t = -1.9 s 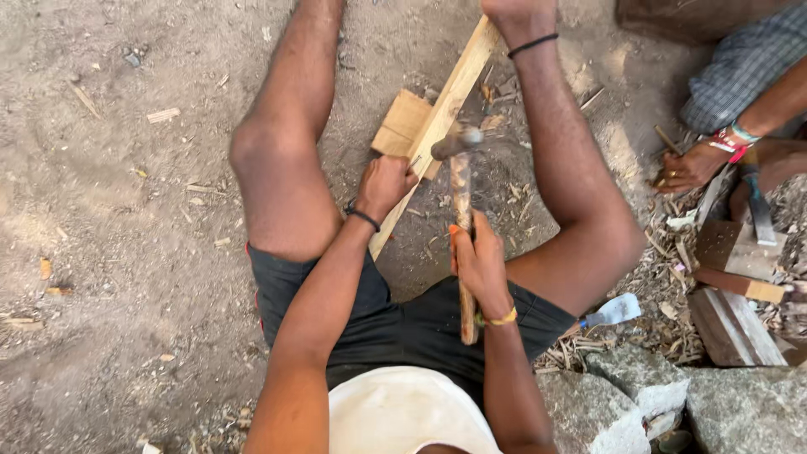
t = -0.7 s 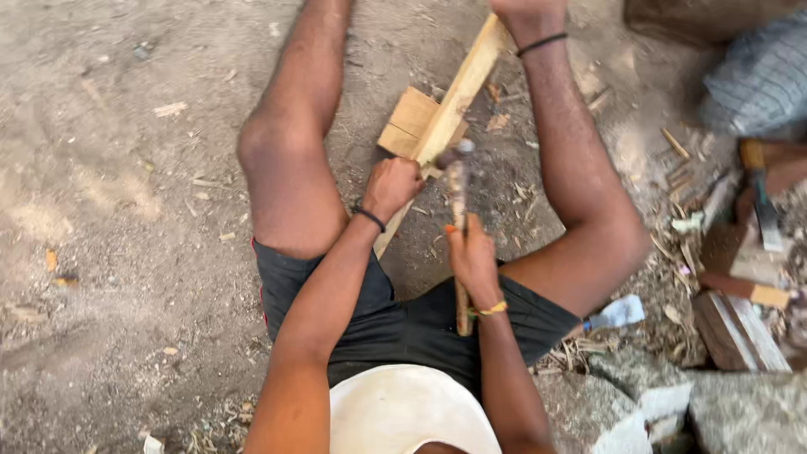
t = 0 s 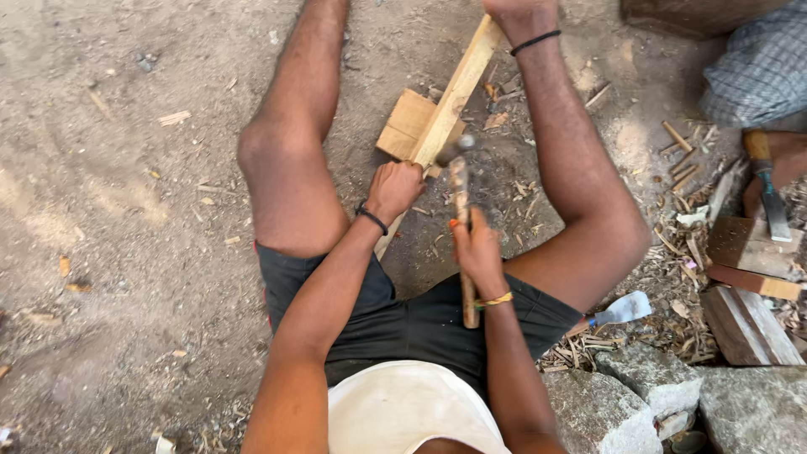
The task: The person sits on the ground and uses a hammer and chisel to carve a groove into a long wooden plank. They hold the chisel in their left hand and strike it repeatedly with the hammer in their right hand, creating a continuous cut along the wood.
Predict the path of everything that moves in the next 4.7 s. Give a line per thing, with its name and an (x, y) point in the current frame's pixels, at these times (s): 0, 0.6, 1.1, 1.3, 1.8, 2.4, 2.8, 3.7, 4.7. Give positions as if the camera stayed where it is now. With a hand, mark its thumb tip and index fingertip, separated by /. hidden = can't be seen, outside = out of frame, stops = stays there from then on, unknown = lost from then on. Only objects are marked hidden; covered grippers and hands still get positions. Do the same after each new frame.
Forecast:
wooden-handled hammer: (462, 212) (453, 221) (483, 203) (449, 234) (495, 205) (490, 206) (470, 220) (505, 200) (452, 210)
right hand: (457, 223)/(459, 223) (450, 233)/(458, 224) (474, 230)/(476, 222) (443, 246)/(448, 248) (484, 233)/(484, 234) (481, 233)/(479, 228) (465, 234)/(464, 235) (496, 226)/(491, 214) (449, 223)/(451, 220)

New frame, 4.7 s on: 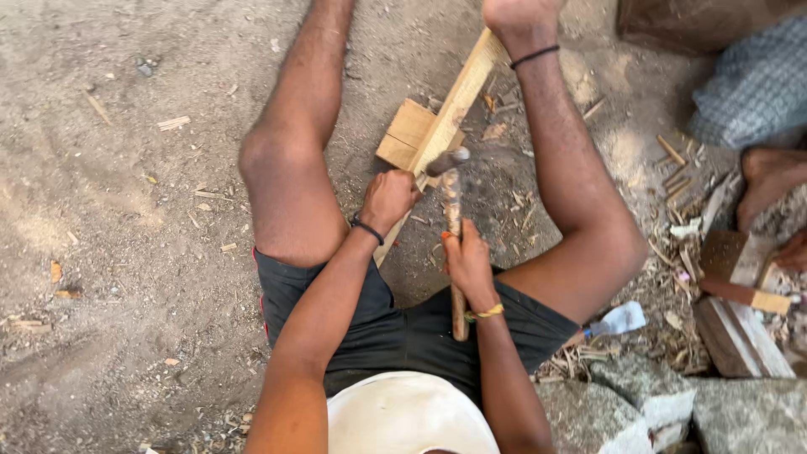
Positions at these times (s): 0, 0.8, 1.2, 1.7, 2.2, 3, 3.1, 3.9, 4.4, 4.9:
wooden-handled hammer: (453, 221) (484, 227) (456, 223) (480, 217) (477, 222) (466, 214) (453, 217) (441, 223) (482, 205) (479, 215)
right hand: (449, 233)/(452, 230) (477, 240)/(478, 246) (452, 240)/(460, 226) (471, 245)/(470, 238) (470, 241)/(467, 241) (463, 244)/(461, 234) (447, 241)/(451, 233) (436, 233)/(444, 225) (471, 233)/(471, 227) (471, 233)/(467, 233)

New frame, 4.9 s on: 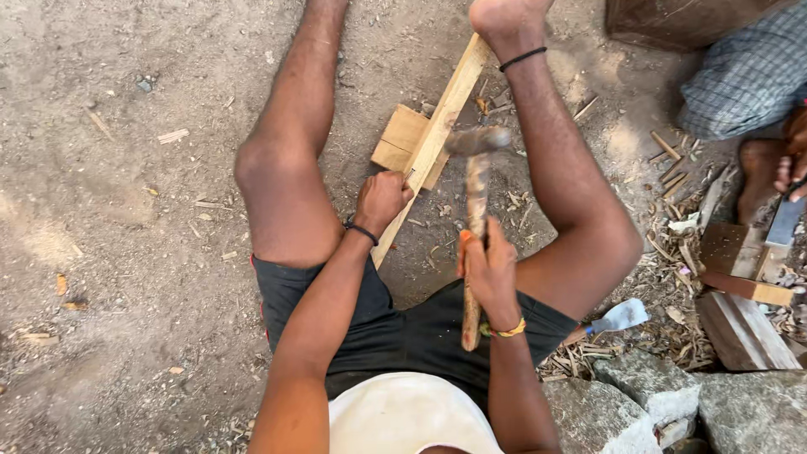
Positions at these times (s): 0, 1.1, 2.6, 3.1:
wooden-handled hammer: (477, 214) (447, 228) (464, 221) (444, 225)
right hand: (469, 233)/(466, 233) (443, 236)/(446, 241) (458, 236)/(457, 240) (439, 232)/(445, 233)

